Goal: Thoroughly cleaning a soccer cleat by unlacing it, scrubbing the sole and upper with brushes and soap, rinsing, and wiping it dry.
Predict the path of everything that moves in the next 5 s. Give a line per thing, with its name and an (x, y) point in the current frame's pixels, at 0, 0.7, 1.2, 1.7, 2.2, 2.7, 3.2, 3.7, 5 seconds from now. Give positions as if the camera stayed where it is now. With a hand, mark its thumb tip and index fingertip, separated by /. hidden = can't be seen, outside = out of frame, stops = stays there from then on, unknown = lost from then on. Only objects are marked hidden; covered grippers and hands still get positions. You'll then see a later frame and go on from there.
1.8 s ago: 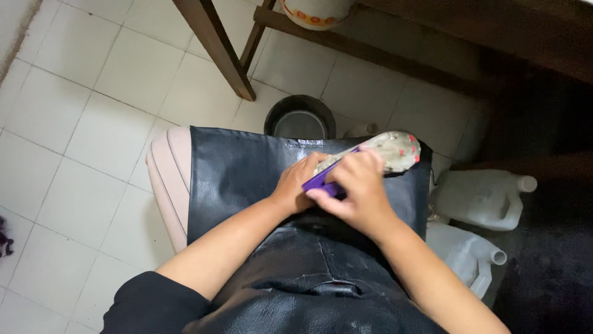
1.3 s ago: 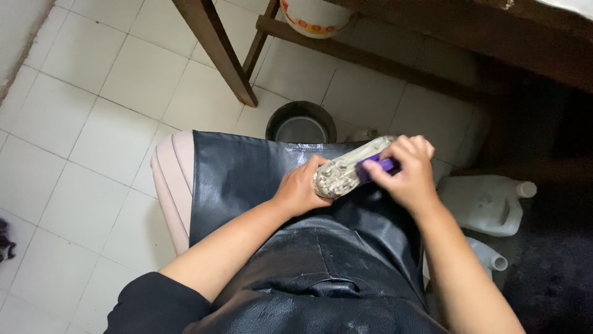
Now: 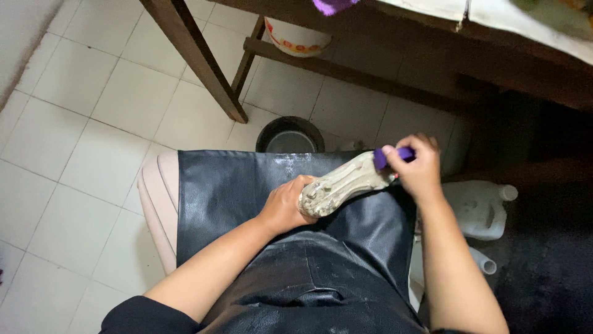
white soccer cleat: (348, 181) (348, 181) (341, 177) (351, 176) (351, 163) (347, 166) (412, 82) (445, 30) (357, 169)
purple scrub brush: (393, 157) (398, 173) (353, 190) (388, 162) (333, 188) (390, 147) outside outside outside
black toothbrush: hidden hidden hidden hidden hidden hidden outside outside (401, 164)
left hand: (318, 217)/(313, 182) (319, 219)/(312, 182) (323, 219)/(316, 179) (329, 215)/(319, 174) (338, 204)/(335, 168) (344, 200)/(333, 157) (354, 115)/(355, 46) (378, 57)/outside (330, 211)/(325, 164)
right hand: (384, 148)/(397, 150) (392, 166)/(403, 169) (342, 188)/(359, 187) (379, 158)/(394, 159) (323, 199)/(341, 196) (373, 143)/(391, 144) outside outside (379, 176)/(386, 173)

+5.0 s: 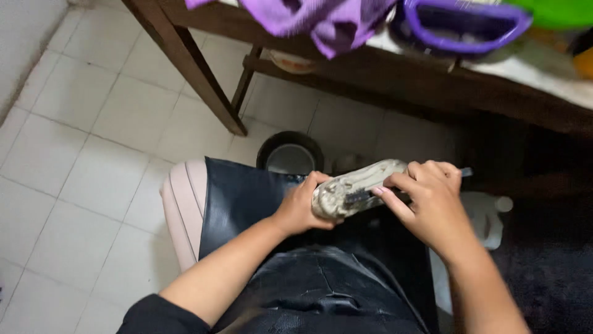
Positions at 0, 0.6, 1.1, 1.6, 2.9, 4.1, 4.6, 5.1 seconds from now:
white soccer cleat: (359, 186) (351, 197) (351, 194) (353, 198) (343, 210) (355, 198) stops
black toothbrush: (404, 185) (390, 191) (379, 192) (399, 189) (378, 194) (390, 198) (382, 208) (410, 197)
left hand: (334, 228)/(329, 181) (331, 230)/(327, 190) (332, 230)/(328, 191) (328, 229)/(329, 192) (328, 229)/(334, 203) (325, 233)/(324, 198) (323, 233)/(321, 197) (323, 238)/(318, 201)
right hand: (382, 194)/(389, 192) (367, 194)/(374, 193) (360, 193)/(368, 193) (377, 184)/(384, 187) (352, 199)/(358, 200) (380, 192)/(386, 196) (358, 208)/(365, 208) (398, 191)/(403, 193)

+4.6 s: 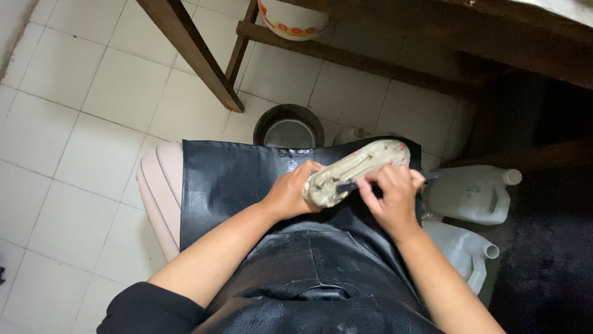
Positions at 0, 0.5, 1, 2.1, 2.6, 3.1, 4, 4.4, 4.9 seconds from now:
white soccer cleat: (356, 171) (353, 171) (350, 172) (335, 181) (318, 182) (302, 166) (296, 165) (293, 162) (287, 158)
black toothbrush: (385, 181) (414, 169) (420, 166) (389, 159) (349, 158) (330, 142) (335, 126) (333, 130) (341, 121)
left hand: (322, 209)/(320, 172) (322, 214)/(317, 176) (319, 214)/(312, 177) (320, 145)/(354, 168) (302, 148)/(336, 165) (285, 129)/(313, 141) (268, 136)/(308, 136) (265, 130)/(308, 130) (256, 132)/(296, 127)
right hand: (359, 182)/(366, 183) (402, 164)/(407, 166) (407, 159)/(413, 161) (370, 156)/(378, 153) (331, 164)/(334, 159) (305, 145)/(306, 143) (309, 128)/(312, 129) (306, 134)/(308, 132) (321, 125)/(325, 123)

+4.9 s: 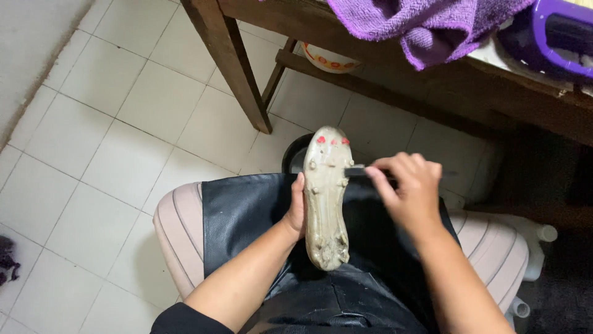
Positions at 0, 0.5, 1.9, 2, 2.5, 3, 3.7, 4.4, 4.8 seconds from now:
white soccer cleat: (326, 199) (336, 208) (335, 220) (333, 218) (334, 218) (326, 211) (320, 202) (329, 192) (329, 191)
black toothbrush: (391, 173) (379, 176) (394, 158) (412, 141) (401, 148) (411, 166) (387, 166) (381, 177) (376, 175)
left hand: (299, 170)/(337, 167) (318, 179)/(347, 178) (314, 192)/(348, 192) (312, 192)/(345, 192) (314, 193)/(348, 191) (304, 182)/(341, 186) (293, 171)/(338, 189) (298, 169)/(337, 173) (312, 161)/(341, 163)
right hand: (370, 174)/(373, 172) (349, 175)/(353, 173) (369, 161)/(373, 162) (394, 141)/(397, 140) (370, 150)/(374, 151) (386, 162)/(392, 166) (376, 166)/(383, 168) (359, 176)/(367, 175) (350, 176)/(354, 175)

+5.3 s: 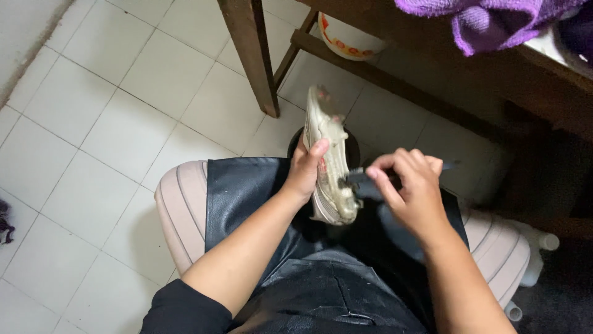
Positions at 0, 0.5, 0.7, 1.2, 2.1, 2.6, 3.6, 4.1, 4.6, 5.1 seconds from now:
white soccer cleat: (328, 158) (319, 151) (310, 149) (309, 152) (306, 153) (302, 150) (300, 147) (304, 153) (304, 152) (298, 137)
black toothbrush: (394, 173) (388, 172) (400, 170) (384, 165) (385, 168) (402, 174) (369, 177) (368, 174) (381, 172) (407, 176)
left hand: (338, 137)/(325, 119) (327, 127)/(314, 122) (308, 118)/(297, 118) (295, 109)/(298, 119) (279, 113)/(297, 123) (269, 108)/(281, 118) (261, 117)/(291, 115) (270, 125)/(301, 125) (273, 125)/(300, 124) (268, 127)/(310, 120)
right hand: (370, 174)/(374, 171) (348, 180)/(355, 178) (366, 176)/(369, 175) (349, 170)/(350, 168) (349, 171)/(350, 170) (368, 177)/(370, 175) (337, 179)/(341, 176) (347, 174)/(350, 174) (366, 170)/(369, 171) (374, 179)/(377, 179)

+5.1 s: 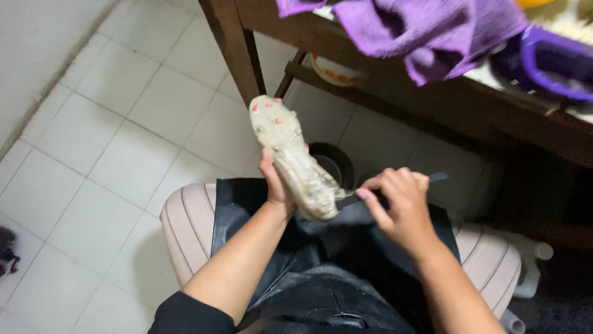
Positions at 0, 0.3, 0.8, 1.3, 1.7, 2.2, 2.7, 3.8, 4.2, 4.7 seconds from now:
white soccer cleat: (292, 158) (302, 157) (297, 153) (302, 155) (308, 155) outside outside (406, 37) (296, 150) (294, 147)
black toothbrush: (389, 189) (384, 183) (390, 168) (364, 179) (418, 185) outside outside (559, 45) (385, 170) (367, 181)
left hand: (264, 149)/(302, 142) (269, 141)/(312, 137) (266, 136)/(312, 140) (274, 134)/(313, 143) (266, 145)/(325, 139) outside outside outside (242, 137)/(290, 114) (260, 123)/(288, 119)
right hand: (360, 193)/(363, 193) (352, 188)/(356, 189) (365, 169)/(367, 168) (341, 181)/(344, 180) (393, 180)/(401, 174) outside outside (579, 63)/(567, 27) (381, 173)/(375, 163) (359, 184)/(344, 179)

